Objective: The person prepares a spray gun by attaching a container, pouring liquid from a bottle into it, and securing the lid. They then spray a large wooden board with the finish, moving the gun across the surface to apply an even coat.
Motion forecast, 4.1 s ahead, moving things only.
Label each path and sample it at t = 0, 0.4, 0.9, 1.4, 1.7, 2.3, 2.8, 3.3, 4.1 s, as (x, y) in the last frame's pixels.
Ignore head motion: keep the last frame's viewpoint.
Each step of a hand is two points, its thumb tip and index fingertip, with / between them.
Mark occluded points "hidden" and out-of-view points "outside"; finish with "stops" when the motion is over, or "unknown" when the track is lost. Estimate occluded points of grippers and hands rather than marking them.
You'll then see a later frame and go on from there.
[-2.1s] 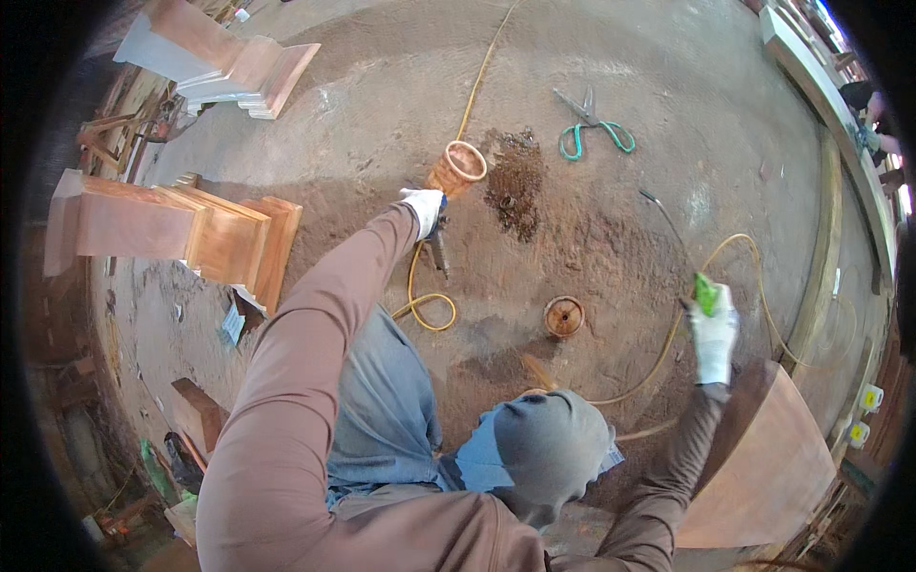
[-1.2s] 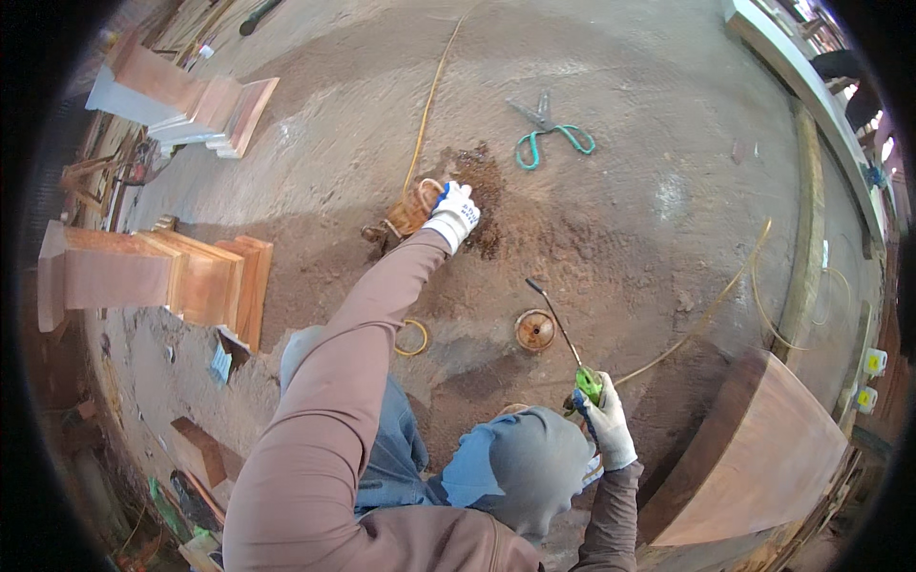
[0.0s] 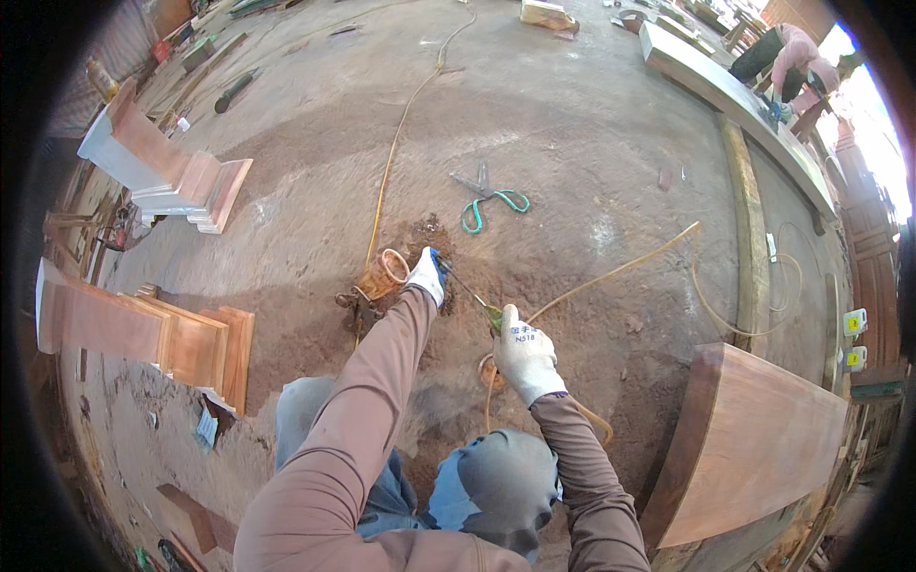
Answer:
green air blow gun: (497, 320) (533, 316) (524, 300) (517, 299) (522, 305) (526, 316) (529, 315) (509, 328) (525, 322)
small metal nozzle cap: (441, 266) (440, 244) (429, 255) (432, 252) (434, 250) (440, 249) (435, 244) (439, 237) (434, 245)
yellow air hose: (594, 280) (591, 281) (600, 268) (594, 255) (594, 255) (586, 261) (584, 259) (577, 262) (570, 259)
left hand: (430, 245)/(435, 253) (449, 255)/(434, 237) (435, 264)/(423, 246) (441, 263)/(430, 244) (434, 257)/(429, 241) (445, 257)/(443, 244) (442, 248)/(434, 231) (417, 217)/(432, 225) (429, 249)/(435, 233)
right hand: (500, 336)/(513, 322) (527, 330)/(542, 314) (521, 319)/(537, 299) (518, 318)/(534, 296) (522, 321)/(539, 303) (526, 329)/(544, 307) (528, 333)/(543, 310) (510, 347)/(529, 318) (520, 340)/(539, 317)

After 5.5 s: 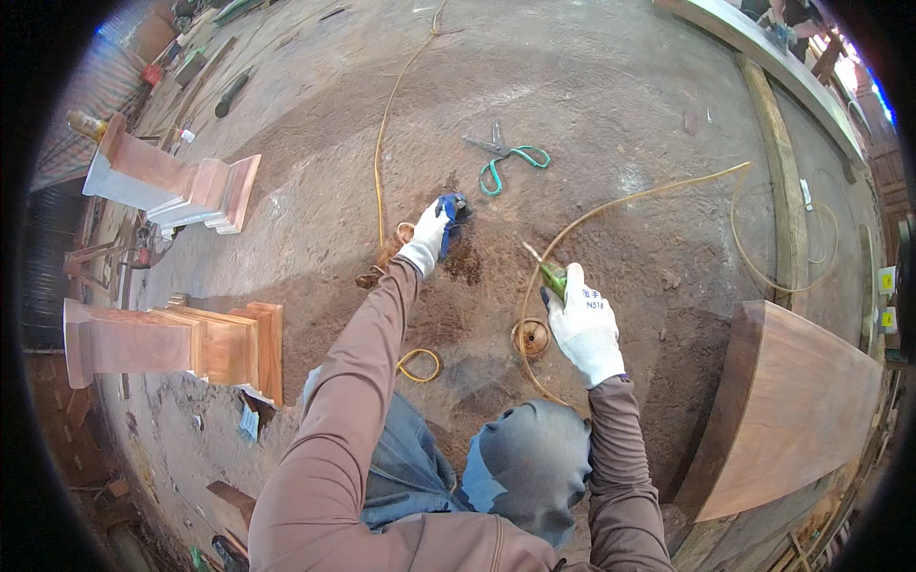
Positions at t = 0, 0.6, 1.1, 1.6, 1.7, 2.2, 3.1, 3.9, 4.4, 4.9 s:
spray gun with stained cup: (391, 253) (391, 253) (391, 253) (391, 253) (391, 253) (391, 253) (391, 253) (486, 264) (485, 263) (420, 218)
green air blow gun: (554, 279) (549, 276) (557, 282) (571, 308) (557, 306) (575, 295) (610, 318) stops
small metal nozzle cap: (459, 203) (461, 208) (452, 200) (465, 215) (460, 218) (450, 244) (547, 272) hidden hidden (510, 239)
yellow air hose: (601, 209) (595, 203) (593, 202) (576, 218) (574, 218) (569, 216) (617, 204) stops
left hand: (453, 199)/(462, 201) (453, 210)/(461, 196) (439, 187)/(460, 196) (448, 196)/(468, 215) (449, 199)/(463, 216) (452, 222)/(461, 236) (428, 277)/(380, 245) (471, 269)/(469, 226) (470, 251)/(489, 219) (401, 205)/(431, 196)
right hand: (544, 299)/(563, 276) (550, 294)/(567, 268) (556, 300)/(574, 274) (563, 318)/(572, 307) (552, 318)/(565, 305) (567, 309)/(581, 293) (541, 270)/(545, 256) (512, 196)/(504, 193) (524, 223)/(512, 217) (513, 255)/(517, 217)

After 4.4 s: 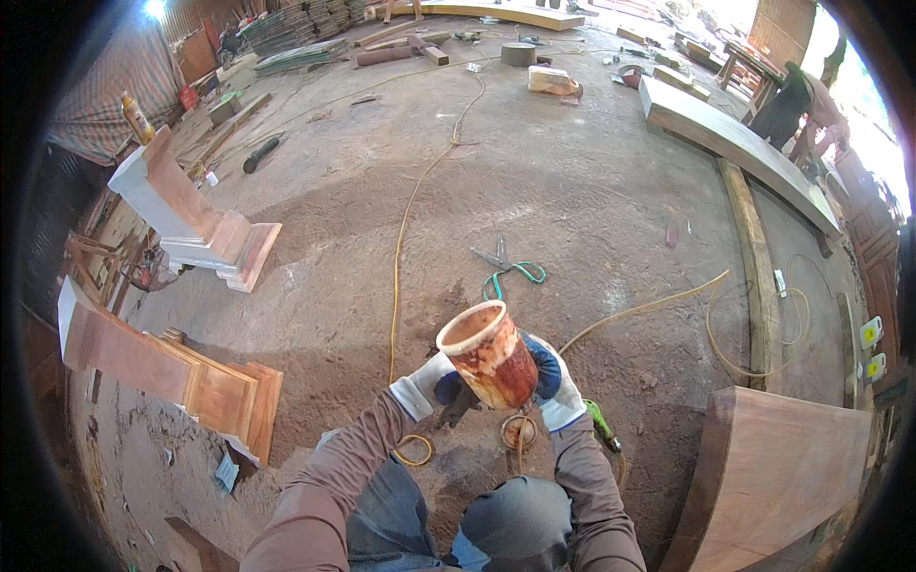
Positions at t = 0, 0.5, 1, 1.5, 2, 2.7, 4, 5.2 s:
spray gun with stained cup: (490, 366) (438, 323) (431, 327) (438, 359) (435, 353) (444, 355) (445, 369) (448, 348)
small metal nozzle cap: hidden (515, 347) (495, 361) (500, 382) (504, 374) (505, 376) (510, 381) (513, 381)
left hand: (478, 355)/(495, 330) (423, 309)/(447, 305) (422, 314)/(447, 320) (416, 319)/(451, 325) (409, 320)/(448, 320) (418, 316)/(455, 321) (425, 329)/(450, 312) (435, 347)/(462, 321)
right hand: (524, 335)/(514, 330) (516, 360)/(522, 330) (499, 380)/(503, 344) (499, 389)/(503, 380) (497, 382)/(507, 360) (502, 388)/(507, 361) (509, 397)/(511, 367) (505, 394)/(516, 373)

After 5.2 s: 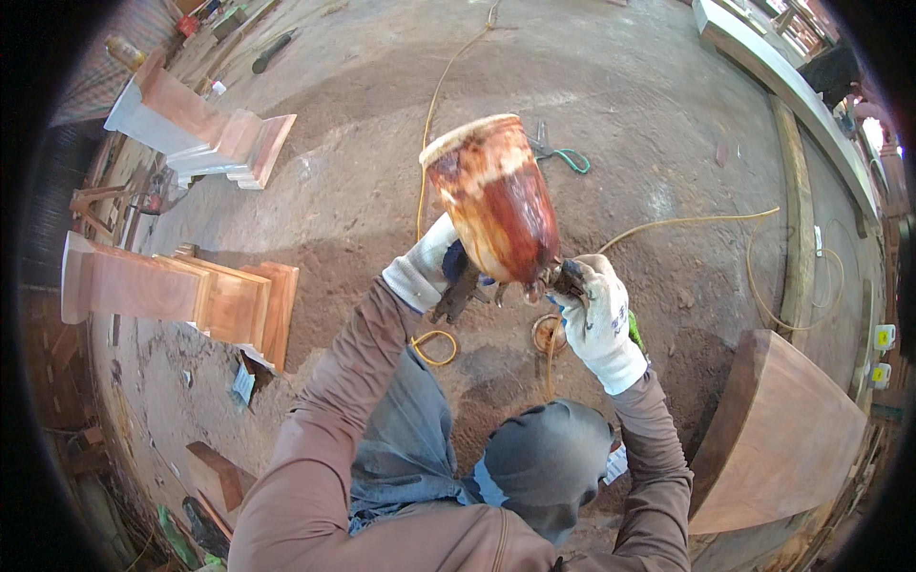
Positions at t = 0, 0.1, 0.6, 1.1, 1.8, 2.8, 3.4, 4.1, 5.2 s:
spray gun with stained cup: (495, 229) (494, 229) (403, 220) (417, 215) (494, 257) (497, 251) (511, 256) (529, 265) (527, 241)
small metal nozzle cap: (567, 276) (563, 278) hidden hidden hidden (574, 288) (578, 298) (579, 314) (584, 301)
left hand: (476, 227)/(509, 200) (480, 232)/(507, 201) (419, 189)/(451, 181) (432, 206)/(455, 209) (449, 226)/(486, 215) (470, 204)/(521, 224) (489, 228)/(526, 220) (514, 237)/(541, 218) (513, 232)/(540, 236)
right hand: (555, 290)/(571, 267) (557, 289)/(570, 270) (537, 261)/(536, 257) (538, 320)/(545, 307) (577, 269)/(564, 289) (592, 279)/(583, 271) (567, 316)/(585, 290) (565, 327)/(574, 324) (580, 319)/(591, 295)

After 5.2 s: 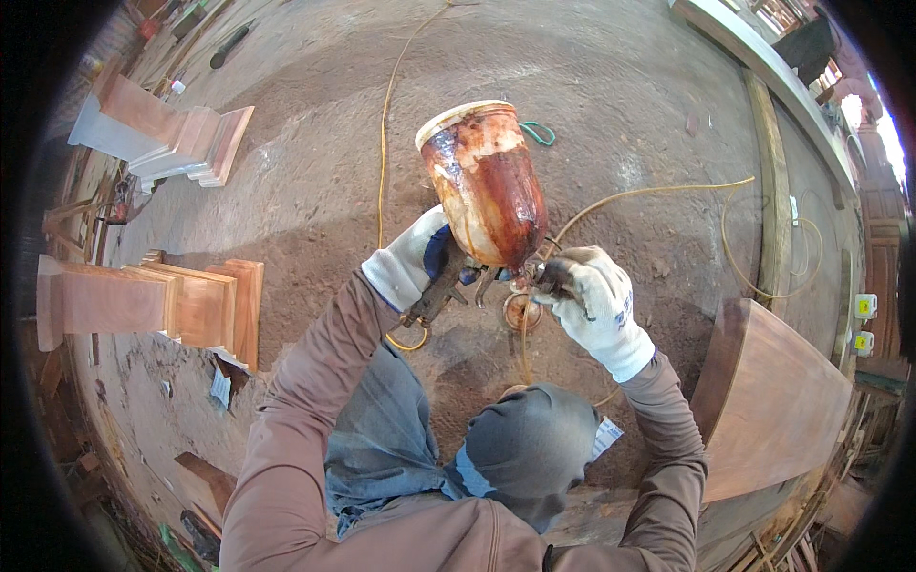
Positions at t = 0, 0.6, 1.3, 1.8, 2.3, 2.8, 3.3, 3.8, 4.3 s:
spray gun with stained cup: (485, 217) (483, 219) (468, 222) (409, 211) (406, 195) (407, 190) (438, 195) (522, 239) (507, 297)
small metal nozzle cap: (550, 277) (545, 268) (535, 291) (509, 274) hidden hidden hidden hidden hidden
left hand: (469, 209)/(499, 212) (465, 199)/(496, 197) (457, 222)/(482, 218) (413, 197)/(440, 211) (423, 217)/(438, 216) (423, 206)/(438, 212) (444, 205)/(480, 218) (505, 277)/(520, 248) (505, 255)/(529, 239)
right hand: (547, 296)/(557, 270) (539, 290)/(556, 259) (521, 305)/(546, 273) (512, 302)/(537, 269) (508, 299)/(532, 270) (512, 285)/(544, 263) (532, 259)/(556, 252) (573, 280)/(567, 272) (576, 246)/(558, 264)

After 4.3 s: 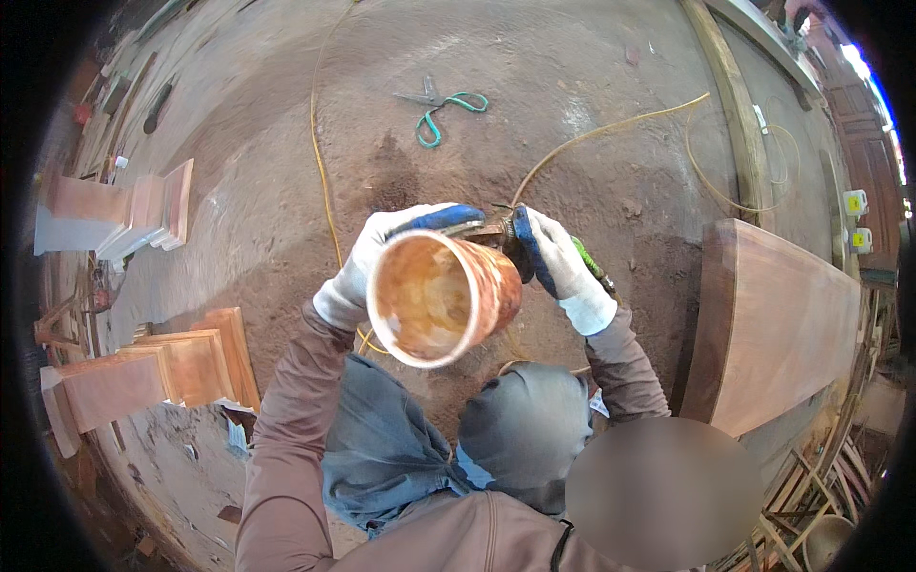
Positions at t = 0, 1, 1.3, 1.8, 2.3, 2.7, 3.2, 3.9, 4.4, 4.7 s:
spray gun with stained cup: (458, 283) (479, 243) (369, 168) (371, 232) (393, 227) (393, 227) (393, 227) (393, 227) (422, 254) (422, 235)
green air blow gun: (585, 257) (585, 257) (585, 257) (575, 251) (572, 243) (566, 279) (473, 283) (303, 300) stops
yellow air hose: (570, 142) (570, 142) (570, 142) (534, 165) (527, 175) (502, 175) (472, 187) (580, 192) (547, 158) (527, 119)
left hand: (439, 242)/(466, 216) (454, 251)/(454, 219) (362, 189)/(344, 168) (382, 251)/(350, 248) (441, 248)/(405, 236) (583, 305)/(565, 267) (492, 292)/(471, 289) (401, 244)/(351, 252) (414, 250)/(399, 237) (431, 257)/(404, 242)
right hand: (521, 210)/(508, 233) (590, 229)/(583, 235) (581, 276)/(592, 254) (596, 282)/(605, 263) (608, 281)/(606, 278) (627, 319)/(617, 305) (575, 348)/(571, 363) (598, 281)/(608, 273) (495, 271)/(500, 261) (478, 269)/(490, 261)

